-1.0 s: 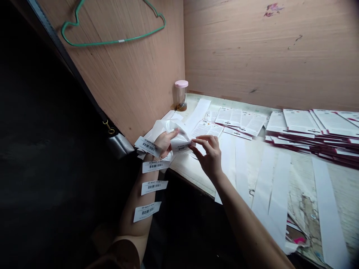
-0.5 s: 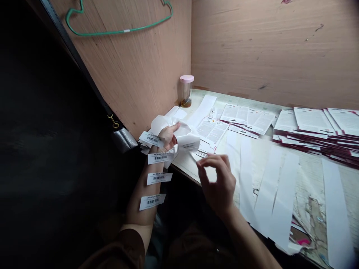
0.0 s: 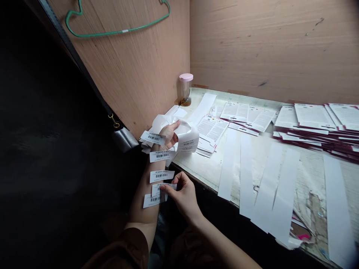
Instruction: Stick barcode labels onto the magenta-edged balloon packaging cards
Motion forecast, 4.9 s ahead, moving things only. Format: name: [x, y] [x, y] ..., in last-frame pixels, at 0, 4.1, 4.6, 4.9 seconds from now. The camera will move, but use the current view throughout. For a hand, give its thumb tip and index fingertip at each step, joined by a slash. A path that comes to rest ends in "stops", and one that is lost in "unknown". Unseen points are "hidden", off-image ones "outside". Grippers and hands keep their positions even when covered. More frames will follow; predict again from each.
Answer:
barcode label backing strip: [181, 134] [219, 141] stops
stack of magenta-edged cards: hidden [328, 188] [342, 222] [349, 227]
left hand: [182, 121]/[184, 122] [303, 188]/[272, 147] [295, 199]/[291, 178] [290, 192]/[288, 185]
right hand: [163, 185]/[176, 186] outside outside outside

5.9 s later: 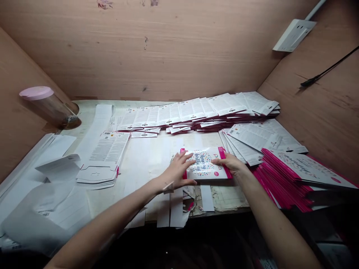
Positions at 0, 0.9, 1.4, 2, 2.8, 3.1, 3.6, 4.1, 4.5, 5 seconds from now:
white paper band strip: [206, 196] [205, 155] [210, 195] [208, 196] [207, 169] [206, 168] [205, 169] [209, 173] [205, 173] [208, 170]
white barcode label: [168, 186] [168, 186] [168, 186] [168, 186] [168, 186] [168, 186] [190, 175] [208, 169] [203, 166] [207, 167]
left hand: [195, 185]/[197, 163] [195, 185]/[197, 163] [194, 185]/[202, 161] [195, 186]/[204, 164] [195, 186]/[204, 167] [198, 186]/[207, 160] [201, 173]/[203, 162] [199, 173]/[202, 160] [199, 173]/[201, 155] [196, 167]/[202, 152]
right hand: [211, 162]/[213, 158] [200, 139]/[199, 130] [206, 195]/[204, 185] [212, 213]/[206, 202] [206, 166]/[208, 169] [204, 166]/[206, 167] [198, 173]/[197, 164] [209, 170]/[209, 174] [205, 163]/[206, 166] [202, 179]/[201, 168]

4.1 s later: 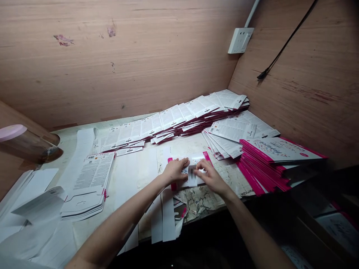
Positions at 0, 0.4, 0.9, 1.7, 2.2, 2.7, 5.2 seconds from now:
stack of magenta-edged cards: [191, 173] [190, 173] [192, 172] [201, 154] [190, 154] stops
white paper band strip: [192, 176] [191, 176] [191, 172] [200, 154] stops
white barcode label: [192, 172] [191, 169] [193, 170] [200, 153] [190, 152] stops
left hand: [188, 177]/[189, 163] [188, 177]/[187, 159] [184, 172]/[187, 156] [189, 157]/[186, 153] [156, 186]/[155, 178] [155, 189]/[160, 181] unknown
right hand: [193, 173]/[194, 176] [193, 166]/[194, 169] [191, 183]/[189, 172] [190, 176]/[189, 163] [169, 180]/[172, 177] [182, 130]/[182, 121] outside

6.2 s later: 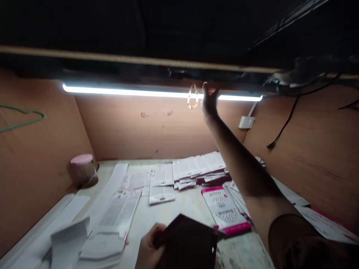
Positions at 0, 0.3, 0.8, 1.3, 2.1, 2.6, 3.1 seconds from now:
stack of magenta-edged cards: [188, 241] [191, 235] [195, 257] [192, 251] [192, 260] [191, 255] [195, 251]
magenta-edged packaging cards: [162, 188] [162, 188] [162, 188] [162, 188] [160, 183] [198, 231] hidden
left hand: [172, 244]/[169, 239] [171, 243]/[167, 229] [176, 264]/[166, 230] [175, 258]/[172, 255] [173, 255]/[172, 258] [170, 257]/[154, 222] [174, 246]/[170, 231]
right hand: [206, 88]/[206, 91] [226, 213]/[219, 206] [225, 252]/[214, 226] [175, 193]/[172, 184] [164, 194]/[158, 183] [222, 229]/[211, 211] [210, 256]/[212, 243]

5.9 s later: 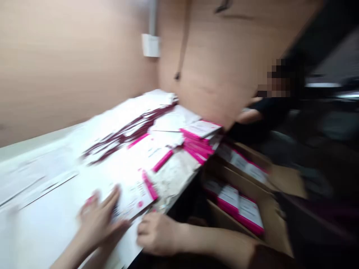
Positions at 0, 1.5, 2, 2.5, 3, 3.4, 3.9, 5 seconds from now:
stack of magenta-edged cards: [126, 198] [127, 202] [128, 201] [131, 199] [128, 200] [129, 199] [125, 202] [149, 150]
white paper band strip: hidden [122, 203] [123, 204] [126, 203] [126, 205] [127, 205] [124, 203] [149, 150]
white barcode label: hidden hidden hidden outside [122, 204] [124, 195] [124, 194] [147, 149]
left hand: [128, 214]/[125, 189] [114, 212]/[126, 195] [125, 212]/[120, 187] [124, 214]/[120, 188] [122, 213]/[119, 188] [122, 213]/[118, 189] [118, 215]/[108, 184] [121, 181]/[110, 169]
right hand: [138, 249]/[146, 245] [121, 200]/[126, 201] [121, 197]/[124, 195] outside [118, 205]/[121, 202] [120, 197]/[119, 194] [122, 198]/[121, 185] [148, 148]/[149, 138]

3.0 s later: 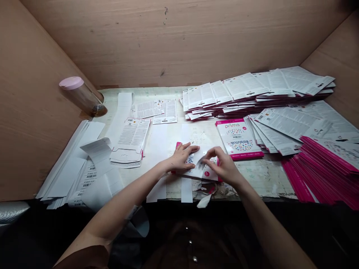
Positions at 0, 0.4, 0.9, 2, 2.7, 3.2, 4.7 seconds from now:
stack of magenta-edged cards: [199, 162] [200, 162] [196, 161] [241, 135] stops
white paper band strip: [199, 164] [199, 165] [197, 162] [240, 135] stops
white barcode label: [201, 162] [198, 156] [199, 155] [238, 134] stops
stack of magenta-edged cards: [157, 111] [157, 111] [157, 111] [157, 111] [157, 111] [155, 107] [188, 165]
left hand: [194, 167]/[200, 149] [194, 167]/[199, 149] [191, 166]/[195, 141] [221, 147]/[209, 131] [176, 166]/[178, 157] [151, 171]/[156, 163] [179, 170]/[176, 164]
right hand: [203, 162]/[205, 161] [198, 155]/[199, 153] [198, 157]/[202, 148] [246, 133]/[253, 124] [182, 140]/[181, 128] [153, 115]/[153, 110] [234, 146]/[219, 135]

